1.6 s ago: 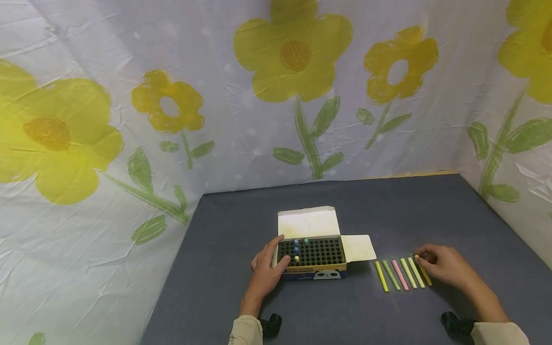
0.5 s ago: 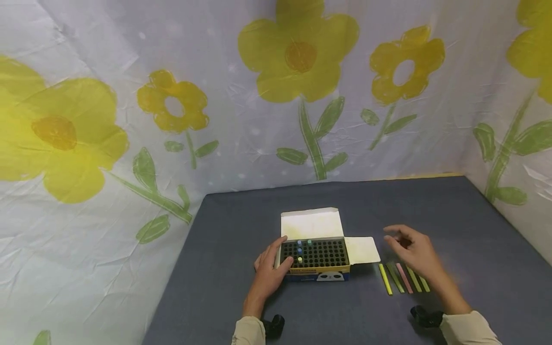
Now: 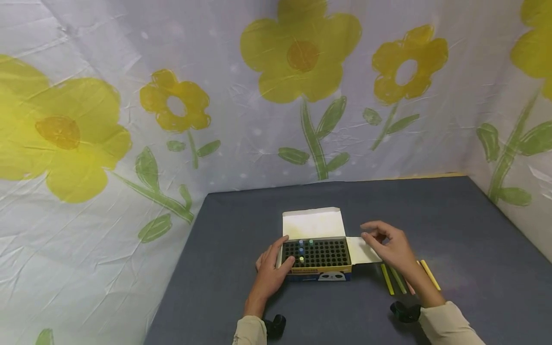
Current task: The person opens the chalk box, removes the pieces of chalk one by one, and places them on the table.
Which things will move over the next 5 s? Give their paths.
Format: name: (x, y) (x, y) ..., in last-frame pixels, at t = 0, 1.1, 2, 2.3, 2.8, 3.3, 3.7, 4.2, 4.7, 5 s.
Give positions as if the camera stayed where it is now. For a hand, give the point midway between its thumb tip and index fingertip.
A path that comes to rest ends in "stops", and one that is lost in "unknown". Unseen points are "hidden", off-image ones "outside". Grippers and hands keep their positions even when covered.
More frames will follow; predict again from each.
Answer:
teal chalk stick: (311, 241) (311, 241) (311, 241) (310, 242) (310, 242) (311, 240) (310, 238) (315, 235) (325, 239) (337, 241)
right hand: (356, 231) (317, 241) (308, 245) (306, 245) (306, 244) (305, 241) (304, 239) (311, 227) (320, 228) (332, 227)

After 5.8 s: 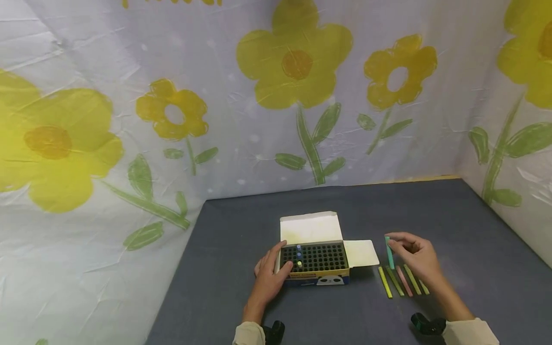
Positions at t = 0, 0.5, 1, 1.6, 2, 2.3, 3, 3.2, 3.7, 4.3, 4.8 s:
teal chalk stick: (390, 253) (418, 260) (432, 271) (435, 274) stops
right hand: (382, 239) (408, 244) (418, 256) (420, 262) (419, 260) (411, 250) (378, 238) (369, 236) (342, 237) (314, 246) (301, 255)

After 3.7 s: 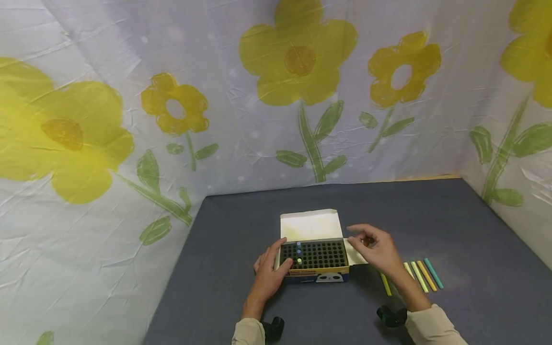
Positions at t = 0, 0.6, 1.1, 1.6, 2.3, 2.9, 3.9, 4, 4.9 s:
pale yellow-green chalk stick: (299, 262) (299, 262) (299, 262) (299, 262) (300, 262) (299, 261) (303, 251) (306, 250) (337, 249)
right hand: (342, 234) (315, 243) (301, 252) (296, 259) (294, 262) (293, 261) (299, 241) (301, 239) (331, 235)

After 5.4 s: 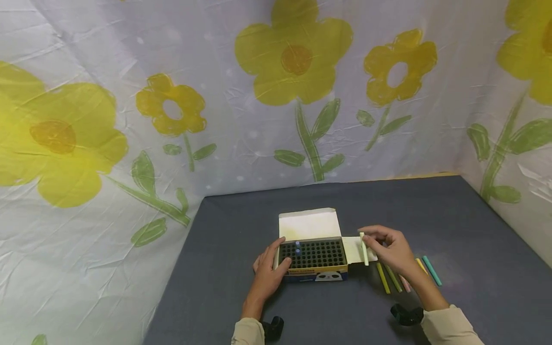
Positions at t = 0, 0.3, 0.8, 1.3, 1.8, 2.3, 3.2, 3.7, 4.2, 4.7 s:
pale yellow-green chalk stick: (364, 249) (385, 251) (420, 256) (439, 268) (441, 272) stops
right hand: (356, 235) (377, 237) (410, 242) (424, 253) (424, 259) (416, 250) (353, 233) (336, 236) (317, 241) (299, 248)

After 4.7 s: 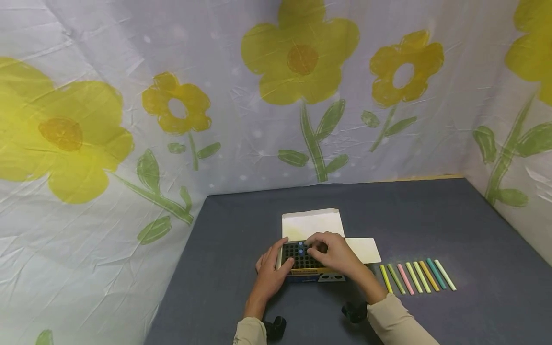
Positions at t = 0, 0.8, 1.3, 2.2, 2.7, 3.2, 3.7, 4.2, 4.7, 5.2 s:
dark blue chalk stick: (301, 252) (300, 252) (300, 251) (304, 246) (322, 245) (347, 248) (368, 251) (397, 257) (428, 259) (449, 266)
right hand: (302, 248) (295, 252) (294, 251) (298, 236) (316, 233) (339, 234) (360, 237) (386, 243) (416, 244) (431, 251)

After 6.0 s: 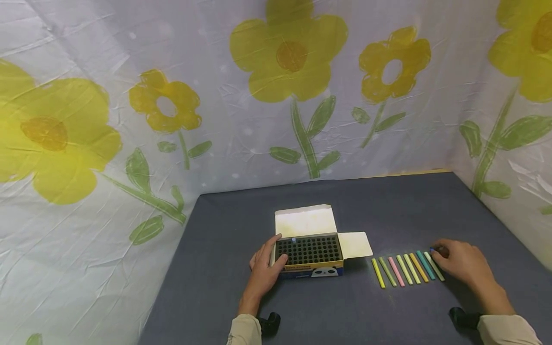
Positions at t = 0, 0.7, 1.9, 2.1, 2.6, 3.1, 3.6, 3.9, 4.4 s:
right hand: (426, 250) (410, 231) (354, 229) (346, 230) (317, 238) (301, 244) (291, 242) stops

